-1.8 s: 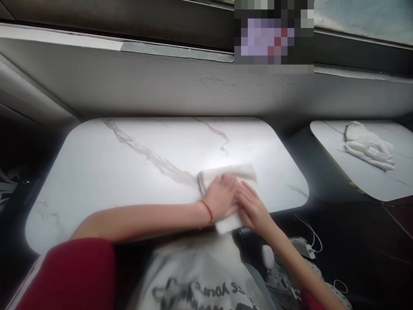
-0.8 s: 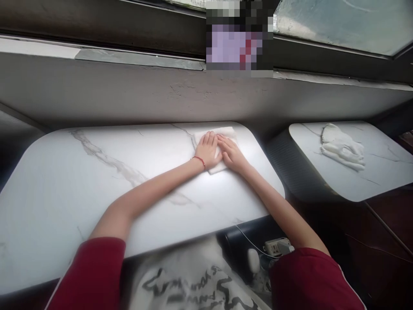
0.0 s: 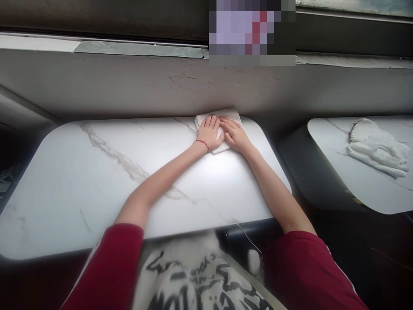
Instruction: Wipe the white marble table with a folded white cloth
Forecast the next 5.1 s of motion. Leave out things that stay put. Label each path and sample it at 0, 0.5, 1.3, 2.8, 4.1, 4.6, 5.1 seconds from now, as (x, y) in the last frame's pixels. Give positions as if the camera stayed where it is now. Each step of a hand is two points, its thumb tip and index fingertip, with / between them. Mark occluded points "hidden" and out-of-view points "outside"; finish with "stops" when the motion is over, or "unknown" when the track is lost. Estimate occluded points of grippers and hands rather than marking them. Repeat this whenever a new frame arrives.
folded white cloth: (219, 131) (245, 170) (255, 145) (210, 189) (179, 130) (179, 139) (178, 200)
left hand: (222, 133)/(217, 119) (249, 177)/(245, 155) (256, 153)/(254, 135) (206, 199)/(208, 175) (179, 135)/(175, 118) (179, 146)/(176, 129) (176, 209)/(173, 184)
right hand: (223, 132)/(215, 122) (255, 175)/(244, 158) (259, 150)/(251, 136) (207, 201)/(206, 177) (179, 135)/(176, 122) (181, 146)/(177, 131) (178, 210)/(172, 187)

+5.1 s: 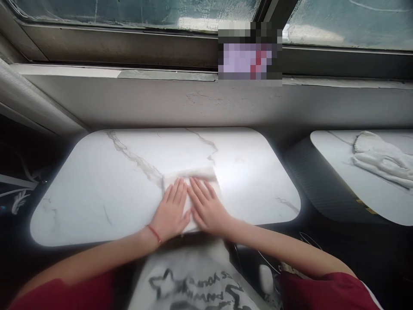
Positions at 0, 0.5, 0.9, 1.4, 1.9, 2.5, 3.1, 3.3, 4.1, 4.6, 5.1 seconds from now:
folded white cloth: (191, 200) (175, 190) (167, 156) (163, 139) (164, 137) (161, 193) (137, 205) (128, 186) (124, 141) (120, 145) (80, 214)
left hand: (189, 208)/(187, 185) (170, 198)/(173, 176) (164, 162)/(165, 146) (161, 142)/(160, 130) (162, 142)/(160, 130) (160, 199)/(158, 178) (136, 209)/(135, 187) (125, 191)/(127, 173) (122, 142)/(123, 132) (115, 149)/(117, 137) (70, 224)/(76, 199)
right hand: (192, 209)/(186, 187) (177, 197)/(173, 178) (169, 162)/(164, 148) (164, 143)/(161, 132) (164, 143)/(161, 132) (164, 201)/(158, 181) (137, 217)/(134, 193) (127, 198)/(126, 176) (121, 147)/(123, 134) (117, 153)/(118, 138) (71, 232)/(76, 203)

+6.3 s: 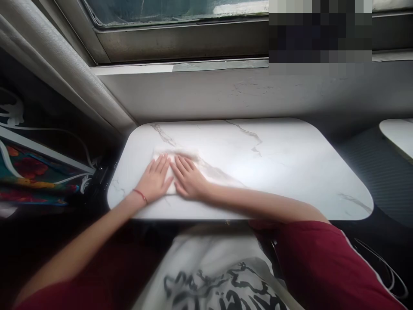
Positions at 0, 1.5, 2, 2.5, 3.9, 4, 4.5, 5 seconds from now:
folded white cloth: (175, 172) (232, 131) (239, 126) (239, 126) (335, 183) (334, 172) (291, 131) (278, 125)
left hand: (171, 176)/(170, 159) (229, 139)/(224, 128) (293, 171)/(352, 141) unknown
right hand: (174, 182)/(171, 162) (273, 62)/(283, 43) (270, 63)/(279, 47) (233, 114)/(226, 108) (337, 186)/(335, 168) (340, 176)/(337, 159) (296, 133)/(291, 122) (282, 127)/(279, 116)

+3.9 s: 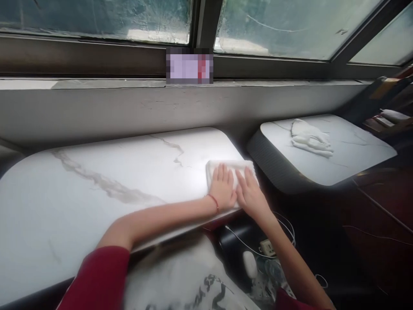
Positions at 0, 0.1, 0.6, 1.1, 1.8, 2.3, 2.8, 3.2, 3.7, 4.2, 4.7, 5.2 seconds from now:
folded white cloth: (232, 184) (233, 174) (205, 144) (195, 140) (203, 197) (176, 159) (162, 145) (163, 145) (160, 192) (152, 221) (132, 175) (124, 151)
left hand: (234, 190)/(230, 171) (236, 180)/(231, 163) (210, 148)/(204, 136) (198, 145)/(193, 133) (206, 207)/(204, 184) (181, 166)/(177, 150) (163, 150)/(161, 138) (161, 148)/(161, 137) (163, 196)/(159, 177) (156, 229)/(153, 207) (133, 182)/(130, 166) (119, 154)/(120, 146)
right hand: (237, 186)/(235, 170) (239, 176)/(236, 163) (211, 144)/(208, 135) (201, 140)/(199, 131) (210, 200)/(206, 181) (184, 160)/(180, 148) (167, 146)/(166, 135) (166, 145)/(166, 135) (165, 192)/(164, 174) (161, 229)/(142, 209) (133, 182)/(123, 165) (120, 155)/(116, 143)

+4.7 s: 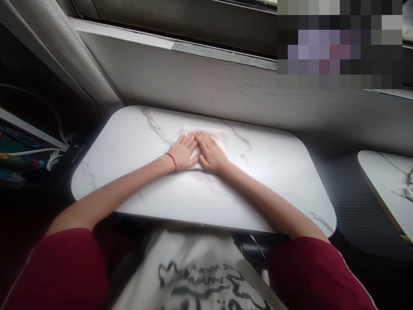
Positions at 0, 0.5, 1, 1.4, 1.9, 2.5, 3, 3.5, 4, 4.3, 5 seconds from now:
folded white cloth: (203, 149) (196, 123) (196, 128) (197, 167) (183, 188) (156, 151) (154, 119) (145, 120) (116, 175) (111, 160) (164, 133)
left hand: (198, 156)/(197, 140) (190, 124)/(190, 116) (189, 130)/(190, 122) (191, 171)/(191, 156) (176, 193)/(177, 175) (151, 155)/(150, 140) (147, 124)/(148, 112) (139, 127)/(140, 116) (103, 181)/(109, 160) (103, 168)/(104, 150) (158, 137)/(159, 125)
right hand: (199, 155)/(194, 136) (191, 125)/(188, 112) (191, 130)/(187, 117) (193, 173)/(186, 153) (178, 196)/(171, 173) (152, 154)/(145, 139) (148, 121)/(144, 111) (140, 124)/(137, 115) (103, 182)/(101, 161) (103, 168)/(97, 150) (160, 137)/(157, 123)

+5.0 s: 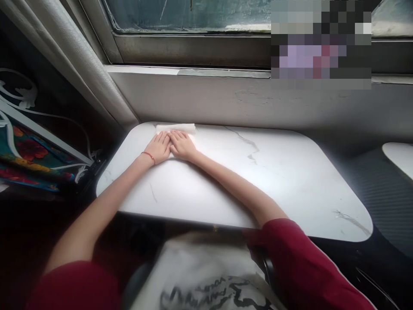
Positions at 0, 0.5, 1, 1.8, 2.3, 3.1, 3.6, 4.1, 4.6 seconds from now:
folded white cloth: (175, 141) (183, 187) (200, 151) (209, 130) (214, 143) (240, 164) (249, 137) (251, 133) (261, 147)
left hand: (170, 145)/(170, 135) (178, 196)/(178, 176) (196, 156)/(194, 143) (206, 134)/(202, 126) (210, 149)/(207, 138) (239, 167)/(235, 150) (247, 141)/(245, 129) (250, 136)/(249, 126) (261, 154)/(258, 139)
right hand: (172, 145)/(169, 134) (181, 198)/(174, 177) (197, 157)/(193, 142) (207, 133)/(201, 123) (211, 148)/(206, 135) (240, 170)/(231, 150) (247, 142)/(242, 128) (249, 135)/(244, 124) (263, 154)/(255, 137)

